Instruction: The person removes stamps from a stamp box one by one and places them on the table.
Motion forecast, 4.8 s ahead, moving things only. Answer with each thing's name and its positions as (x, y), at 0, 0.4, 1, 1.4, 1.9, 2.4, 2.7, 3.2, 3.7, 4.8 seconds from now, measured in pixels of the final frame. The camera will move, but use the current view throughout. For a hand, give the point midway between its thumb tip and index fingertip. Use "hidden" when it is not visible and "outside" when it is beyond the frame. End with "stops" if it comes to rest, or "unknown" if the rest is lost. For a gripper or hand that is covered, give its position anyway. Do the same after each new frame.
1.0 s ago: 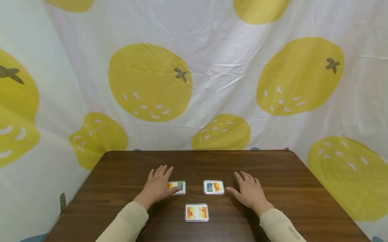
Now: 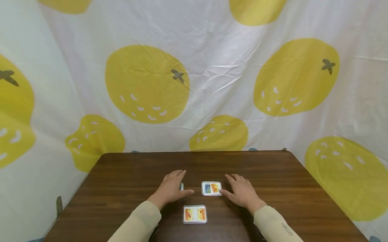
left hand: (192, 177) (196, 179) (202, 181) (205, 183) stops
right hand: (224, 179) (220, 179) (216, 180) (214, 181) (211, 183) stops

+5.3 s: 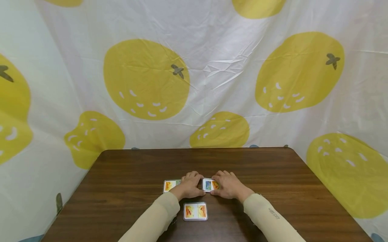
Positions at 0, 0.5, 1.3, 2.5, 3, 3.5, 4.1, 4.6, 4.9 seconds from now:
clear plastic box lid: (212, 185) (212, 185) (212, 186) (212, 186) (212, 185) (216, 183) (229, 183) (243, 182) (250, 183)
right hand: (212, 182) (212, 182) (212, 182) (212, 182) (212, 182) (217, 179) (229, 180) (242, 179) (249, 180)

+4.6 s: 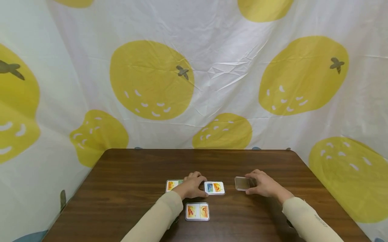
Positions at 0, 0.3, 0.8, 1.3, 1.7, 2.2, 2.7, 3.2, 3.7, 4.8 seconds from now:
clear plastic box lid: (245, 184) (252, 185) (256, 186) (257, 188) stops
right hand: (244, 180) (251, 182) (255, 183) (255, 183) (249, 176) (239, 173) (230, 171) (226, 173) (222, 177) (221, 180)

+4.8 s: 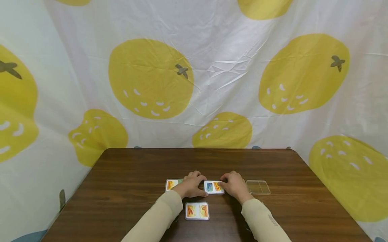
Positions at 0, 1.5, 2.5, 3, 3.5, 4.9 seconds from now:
orange and yellow stamp: (218, 186) (220, 184) (224, 182) (229, 182) (230, 185) (229, 188)
right hand: (221, 179) (223, 177) (226, 176) (231, 176) (232, 178) (232, 180)

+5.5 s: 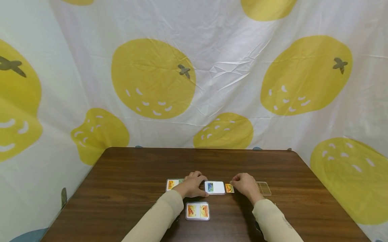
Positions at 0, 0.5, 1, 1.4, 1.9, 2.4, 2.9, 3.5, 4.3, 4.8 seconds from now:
blue and green stamp: (210, 187) (210, 187) (210, 187) (210, 187) (210, 187) (211, 187) (211, 186) (212, 186) (217, 181) (232, 178)
right hand: (232, 179) (227, 176) (220, 176) (217, 177) (214, 178) (214, 179) (214, 178) (215, 178) (221, 175) (235, 173)

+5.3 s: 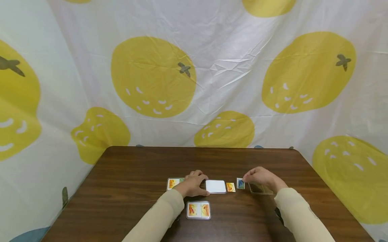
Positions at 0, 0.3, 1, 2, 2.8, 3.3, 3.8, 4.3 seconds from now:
right hand: (243, 177) (243, 178) (242, 177) (247, 173) (259, 178) (259, 182) stops

